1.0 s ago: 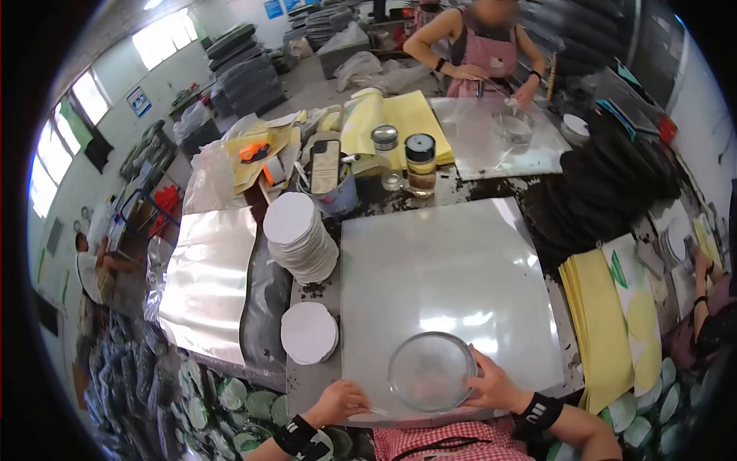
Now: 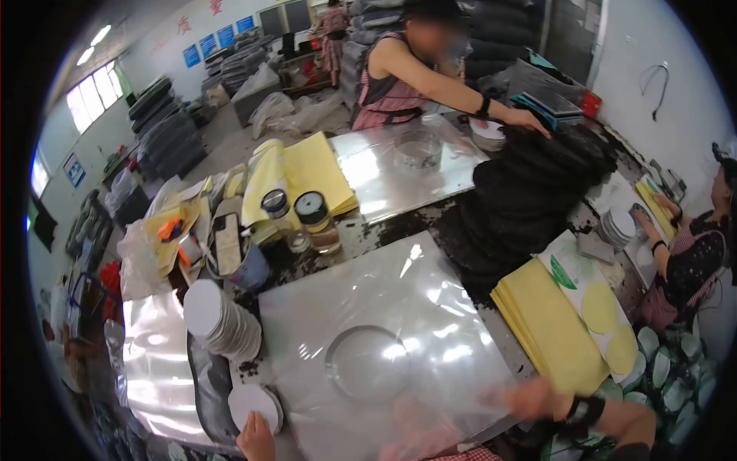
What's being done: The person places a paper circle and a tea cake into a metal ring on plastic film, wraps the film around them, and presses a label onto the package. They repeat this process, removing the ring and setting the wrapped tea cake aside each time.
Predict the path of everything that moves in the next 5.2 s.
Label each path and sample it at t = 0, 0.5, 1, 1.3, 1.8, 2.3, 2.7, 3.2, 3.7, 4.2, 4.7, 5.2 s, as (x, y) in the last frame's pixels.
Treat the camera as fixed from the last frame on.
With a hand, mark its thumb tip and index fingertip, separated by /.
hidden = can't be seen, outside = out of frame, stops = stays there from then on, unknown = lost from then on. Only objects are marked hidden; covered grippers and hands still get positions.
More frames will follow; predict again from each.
dark round tea cake: hidden (610, 135) (649, 190) (649, 190) (649, 190) (587, 165) (528, 203) (354, 378) (356, 364) (363, 366) (366, 362) (368, 363)
right hand: (507, 401)/(498, 397) (544, 191)/(539, 166) unknown

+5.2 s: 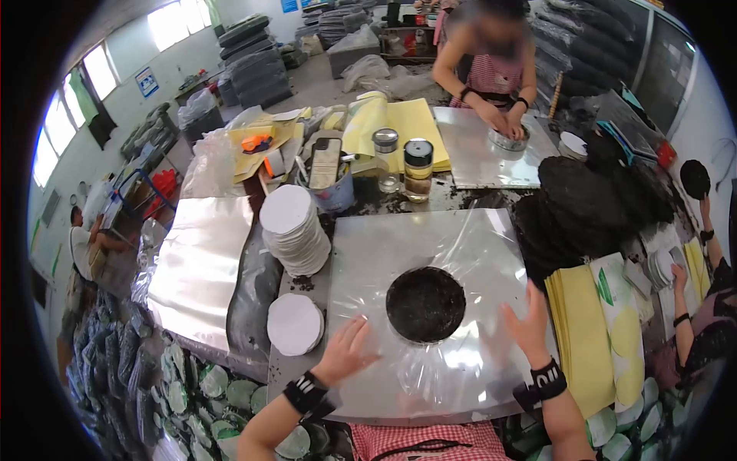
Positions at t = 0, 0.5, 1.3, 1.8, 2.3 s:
clear plastic film sheet: (425, 311) (443, 301) (431, 310) stops
left hand: (382, 362)/(378, 333) (433, 325)/(422, 314) (433, 305)/(417, 286) (442, 323)/(434, 285) (454, 327)/(439, 285)
right hand: (500, 314)/(518, 291) (488, 324)/(506, 294) (434, 299)/(429, 294) (438, 311)/(437, 305) (591, 291)/(593, 286)

